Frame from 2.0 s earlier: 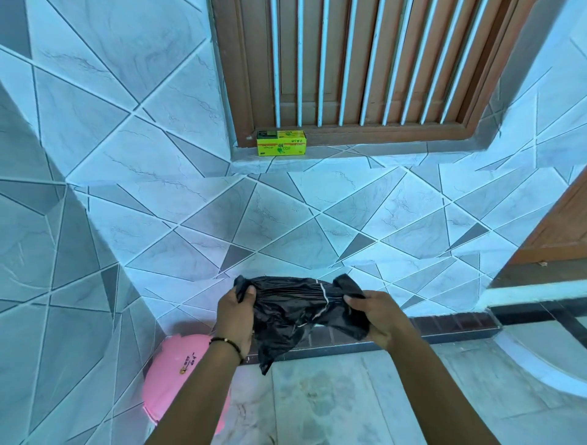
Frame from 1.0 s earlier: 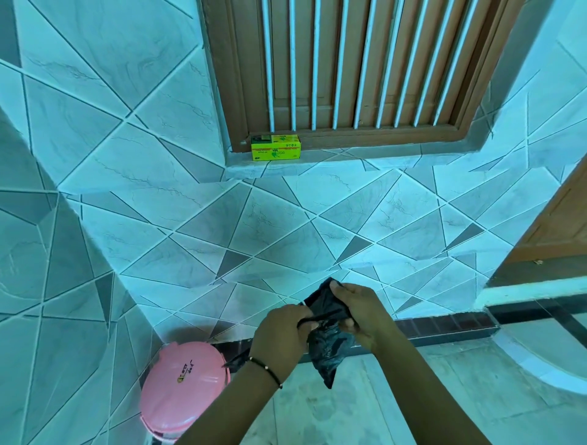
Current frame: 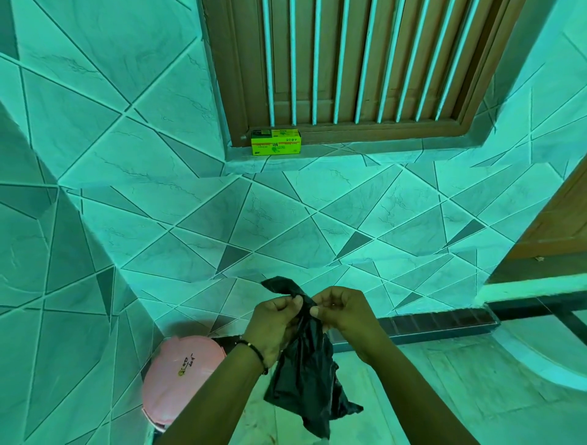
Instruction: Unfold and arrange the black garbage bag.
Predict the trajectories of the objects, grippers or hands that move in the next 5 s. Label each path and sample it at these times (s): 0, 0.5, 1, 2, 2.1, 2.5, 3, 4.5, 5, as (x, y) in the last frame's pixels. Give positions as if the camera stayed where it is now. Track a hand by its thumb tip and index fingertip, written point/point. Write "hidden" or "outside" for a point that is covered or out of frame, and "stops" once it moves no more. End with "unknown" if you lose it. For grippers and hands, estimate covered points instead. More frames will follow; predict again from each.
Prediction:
black garbage bag: (307, 360) (310, 365) (297, 361) (268, 312) (262, 321) (258, 335) (279, 324) (302, 293) (302, 291)
left hand: (305, 300)/(310, 306) (302, 304)/(302, 308) (298, 301)/(294, 299) (249, 283)/(249, 280) (243, 282)/(242, 276) (260, 283)/(282, 289) (266, 291)/(273, 286) (262, 328)/(274, 293) (235, 304)/(248, 283)
right hand: (310, 310)/(312, 306) (317, 303)/(316, 308) (297, 308)/(301, 308) (325, 296)/(316, 291) (325, 308)/(306, 314) (350, 284)/(326, 279) (321, 279)/(310, 277) (324, 274)/(333, 268) (349, 283)/(349, 281)

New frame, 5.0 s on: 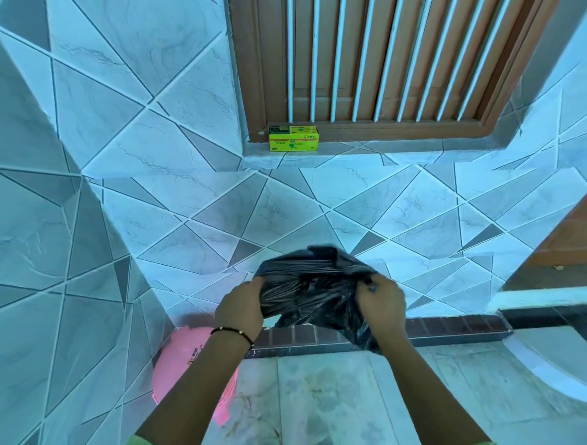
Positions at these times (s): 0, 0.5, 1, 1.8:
black garbage bag: (316, 289) (289, 319) (285, 295) (300, 300)
left hand: (250, 298)/(263, 278) (275, 292)/(272, 281) (222, 298)/(209, 286) (246, 320)/(234, 281)
right hand: (364, 284)/(364, 281) (300, 300)/(321, 316) (347, 304)/(334, 296) (366, 288)/(376, 257)

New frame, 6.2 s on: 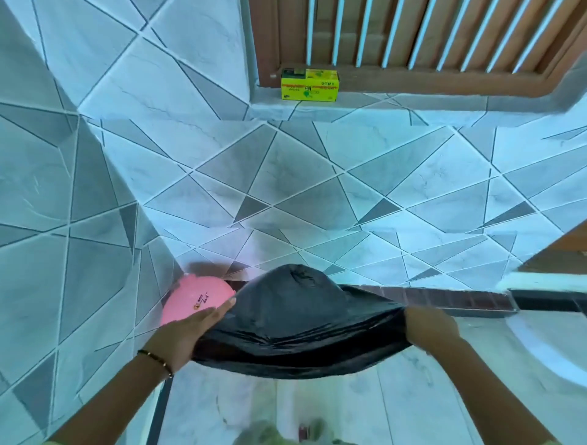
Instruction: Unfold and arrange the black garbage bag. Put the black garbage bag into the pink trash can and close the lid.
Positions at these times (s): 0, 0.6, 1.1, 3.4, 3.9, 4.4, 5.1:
black garbage bag: (298, 326) (312, 330) (228, 299) hidden (195, 312) (191, 315) (204, 324)
right hand: (412, 321)/(402, 317) (397, 280)/(390, 274) (321, 261)/(316, 256) unknown

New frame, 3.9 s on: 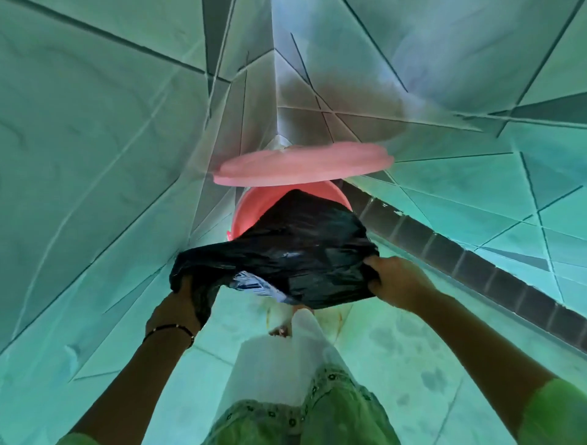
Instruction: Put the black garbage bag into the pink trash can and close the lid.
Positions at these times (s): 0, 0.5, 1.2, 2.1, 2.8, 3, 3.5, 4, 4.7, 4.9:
black garbage bag: (295, 255) (287, 256) (297, 265) (294, 249) (293, 244) (291, 243) (293, 240) (298, 224) (293, 227) (292, 228)
right hand: (373, 277)/(369, 269) (380, 252)/(380, 246) (383, 267)/(383, 263) (360, 262)/(351, 260) (375, 218)/(365, 219) (368, 204)/(361, 206) (362, 215)/(360, 201) (351, 207)/(355, 185) (362, 226)/(354, 214) (359, 245)/(359, 225)

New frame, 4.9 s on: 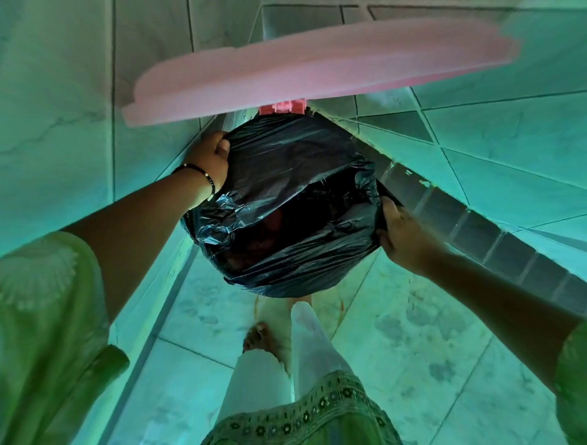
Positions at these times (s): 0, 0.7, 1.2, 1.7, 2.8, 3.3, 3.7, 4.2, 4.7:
black garbage bag: (286, 206) (294, 210) (280, 203) (284, 210) (284, 213) (277, 223) (282, 222) (292, 211) (290, 221)
left hand: (223, 139)/(228, 138) (248, 173)/(237, 139) (241, 214)/(244, 195) (258, 208)/(246, 184) (204, 260)/(197, 260) (222, 182)/(201, 152) (208, 152)/(220, 177) (232, 152)/(231, 124) (234, 154)/(237, 147)
right hand: (380, 231)/(381, 201) (378, 215)/(387, 188) (316, 198)/(311, 188) (309, 305)/(306, 275) (382, 243)/(379, 234) (268, 169)/(251, 128) unknown

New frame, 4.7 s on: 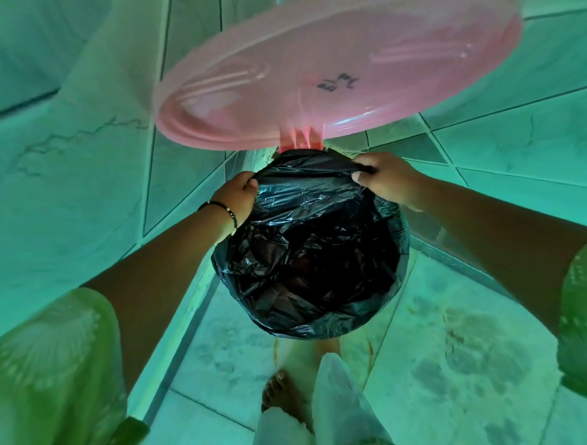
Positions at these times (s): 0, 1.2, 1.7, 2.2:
pink trash can lid: (335, 75) (335, 75) (322, 189) (316, 243)
left hand: (254, 179)/(257, 175) (226, 279)/(189, 264) unknown
right hand: (348, 173)/(347, 158) (429, 278)/(432, 267) unknown

